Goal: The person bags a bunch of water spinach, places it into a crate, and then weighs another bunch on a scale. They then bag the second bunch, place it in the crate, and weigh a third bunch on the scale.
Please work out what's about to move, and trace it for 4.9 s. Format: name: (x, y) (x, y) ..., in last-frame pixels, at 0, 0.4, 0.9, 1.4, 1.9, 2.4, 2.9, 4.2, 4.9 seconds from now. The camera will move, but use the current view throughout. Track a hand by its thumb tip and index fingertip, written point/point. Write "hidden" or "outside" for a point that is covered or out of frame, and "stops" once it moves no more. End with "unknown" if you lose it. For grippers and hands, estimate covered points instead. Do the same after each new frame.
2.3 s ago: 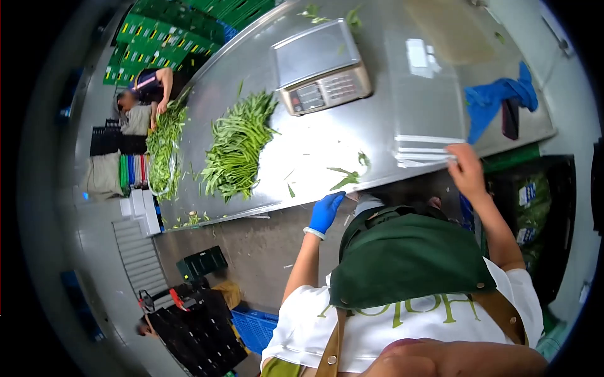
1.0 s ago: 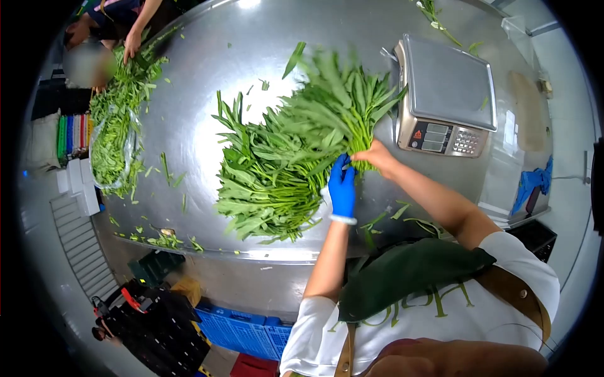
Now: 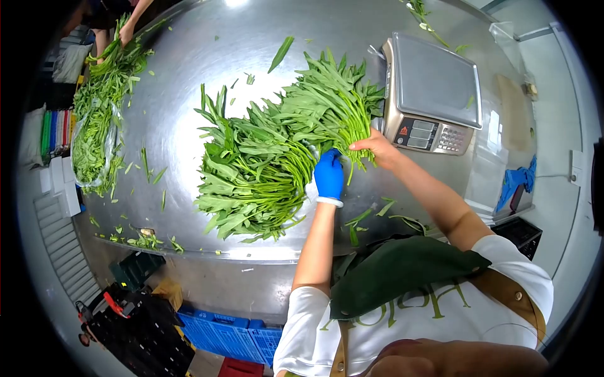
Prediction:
bunch of water spinach: (335, 108) (335, 105) (456, 47) (432, 71) (432, 71) (432, 71) (432, 71) (445, 67) (455, 79)
translucent beige wrapping sheet: (514, 113) (514, 113) (514, 113) (514, 113) (515, 121) (511, 122) (484, 146) stops
left hand: (333, 159)/(336, 152) (337, 154)/(338, 146) (330, 153)/(321, 134) (342, 162)/(343, 151) (387, 196)/(385, 186) (360, 181)/(358, 174) (305, 175)/(305, 166) (329, 162)/(333, 146) (412, 95)/(409, 101)
right hand: (352, 147)/(350, 138) (348, 152)/(344, 136) (465, 103)/(462, 84) (482, 129)/(488, 120) (510, 154)/(513, 148) (508, 144)/(512, 144) (367, 167)/(368, 158) (467, 106)/(474, 100) (483, 119)/(477, 117)

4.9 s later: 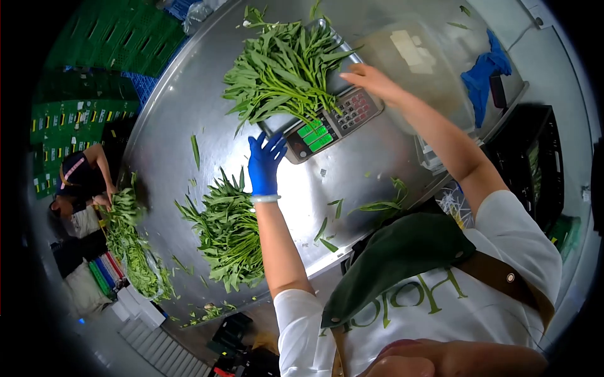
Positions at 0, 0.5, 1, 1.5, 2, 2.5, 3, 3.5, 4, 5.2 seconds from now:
bunch of water spinach: (286, 74) (307, 40) (414, 53) (416, 59) (451, 76) (450, 100) (447, 100) (438, 92) (507, 156) (479, 119)
translucent beige wrapping sheet: (408, 71) (408, 71) (408, 71) (423, 83) (435, 88) (429, 102) (428, 102) (417, 97) (491, 160) (451, 129)
clear plastic produce bag: (429, 118) (429, 118) (429, 118) (429, 118) (429, 118) (429, 118) (429, 118) (429, 118) (429, 96) (475, 105)
left hand: (248, 141)/(267, 132) (297, 62)/(300, 58) (417, 77)/(405, 73) (400, 106)/(394, 103) (424, 95)/(419, 90) (436, 134)/(419, 100) (435, 131)/(423, 102) (451, 142)/(455, 129) (446, 130)/(447, 128) (494, 136)/(490, 135)
right hand: (344, 76)/(349, 73) (323, 60)/(329, 53) (429, 72)/(425, 65) (462, 70)/(456, 64) (453, 102)/(457, 100) (447, 125)/(447, 123) (452, 122)/(445, 112) (460, 102)/(438, 79) (518, 166)/(507, 158) (490, 110)/(484, 102)

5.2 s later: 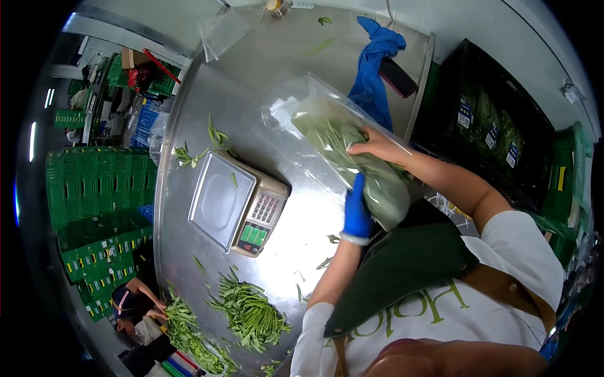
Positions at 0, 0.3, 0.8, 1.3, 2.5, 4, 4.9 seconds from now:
bunch of water spinach: (351, 158) (345, 197) (308, 208) (321, 199) (335, 202) (361, 211) (357, 210)
translucent beige wrapping sheet: (357, 165) (354, 197) (329, 197) (328, 173) (300, 110) stops
clear plastic produce bag: (338, 149) (337, 194) (314, 230) (327, 210) (355, 223) (379, 224) (371, 220)
left hand: (358, 177)/(367, 169) (341, 223)/(355, 219) (269, 254)/(292, 239) (305, 236)/(330, 235) (370, 262)/(380, 258) (398, 265)/(401, 261) (379, 262)/(380, 252)
right hand: (349, 147)/(357, 129) (375, 189)/(363, 180) (353, 194)/(353, 187) (306, 217)/(301, 210) (425, 222)/(422, 220) (409, 273)/(409, 270) (415, 212)/(409, 210)

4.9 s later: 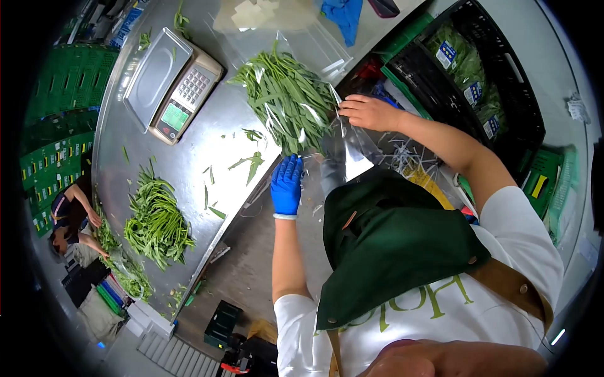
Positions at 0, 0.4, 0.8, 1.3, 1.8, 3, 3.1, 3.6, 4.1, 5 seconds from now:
bunch of water spinach: (285, 99) (289, 99) (285, 88) (272, 85) (252, 84) (526, 149) (519, 150) (497, 130) (484, 114) hidden
clear plastic produce bag: (294, 108) (289, 99) (285, 88) (272, 85) (252, 84) (526, 149) (519, 150) (498, 132) (484, 115) hidden
left hand: (296, 174)/(300, 159) (266, 144)/(273, 153) (265, 138)/(272, 156) (257, 127)/(250, 113) (245, 108)/(232, 84) (496, 116)/(504, 114) (497, 129)/(504, 125) (478, 124)/(483, 118) (505, 101)/(509, 91) (193, 243)/(191, 239)
right hand: (355, 121)/(348, 115) (337, 88)/(343, 96) (275, 121)/(264, 122) (305, 103)/(299, 75) (287, 62)/(276, 52) (529, 168)/(530, 164) (524, 170)/(527, 166) (499, 157)/(503, 158) (483, 137)/(496, 122) (177, 187)/(176, 168)

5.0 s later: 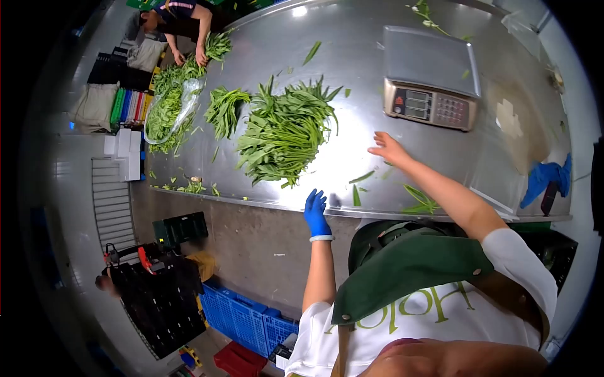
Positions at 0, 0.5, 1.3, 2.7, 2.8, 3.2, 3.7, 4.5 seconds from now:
bunch of water spinach: (304, 113) (285, 111) (269, 114) (267, 108) (267, 101) (278, 82) (306, 71) (335, 104)
left hand: (318, 198)/(316, 190) (296, 176)/(295, 175) (289, 153)/(285, 148) (291, 138)/(285, 132) (291, 139)/(284, 130) (295, 130)/(291, 124) (321, 133)/(322, 129) (339, 165)/(342, 162)
right hand: (369, 151)/(375, 133) (306, 133)/(308, 128) (309, 138)/(301, 123) (293, 116)/(292, 107) (296, 108)/(295, 101) (306, 90)/(309, 84) (332, 87)/(334, 69) (356, 116)/(363, 104)

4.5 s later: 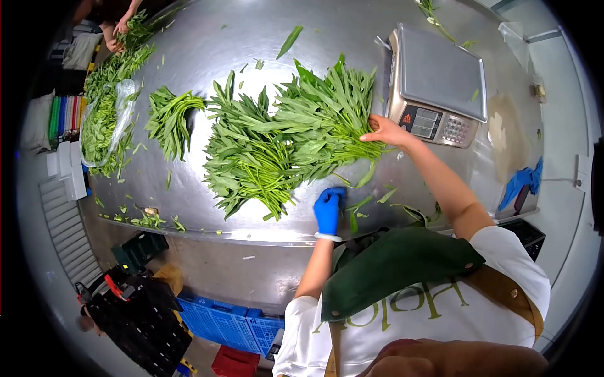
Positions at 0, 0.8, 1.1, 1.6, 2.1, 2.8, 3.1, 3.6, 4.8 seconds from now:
bunch of water spinach: (332, 121) (355, 128) (355, 121) (442, 78) (453, 64) (440, 65) stops
small handful of water spinach: hidden (293, 131) (293, 131) (293, 131) (293, 131) (315, 103) (263, 104) (239, 93) (251, 127)
left hand: (336, 195)/(339, 190) (365, 161)/(355, 155) (361, 154)/(353, 145) (444, 129)/(444, 126) (433, 96)/(425, 86) (312, 145)/(307, 144) (291, 162)/(288, 157) (266, 189)/(262, 182) (265, 168)/(262, 158)
right hand: (362, 139)/(363, 118) (362, 178)/(358, 159) (362, 169)/(358, 153) (430, 136)/(431, 119) (463, 93)/(463, 85) (308, 133)/(305, 136) (295, 127)/(290, 121) (287, 103)/(290, 103) (272, 158)/(275, 154)

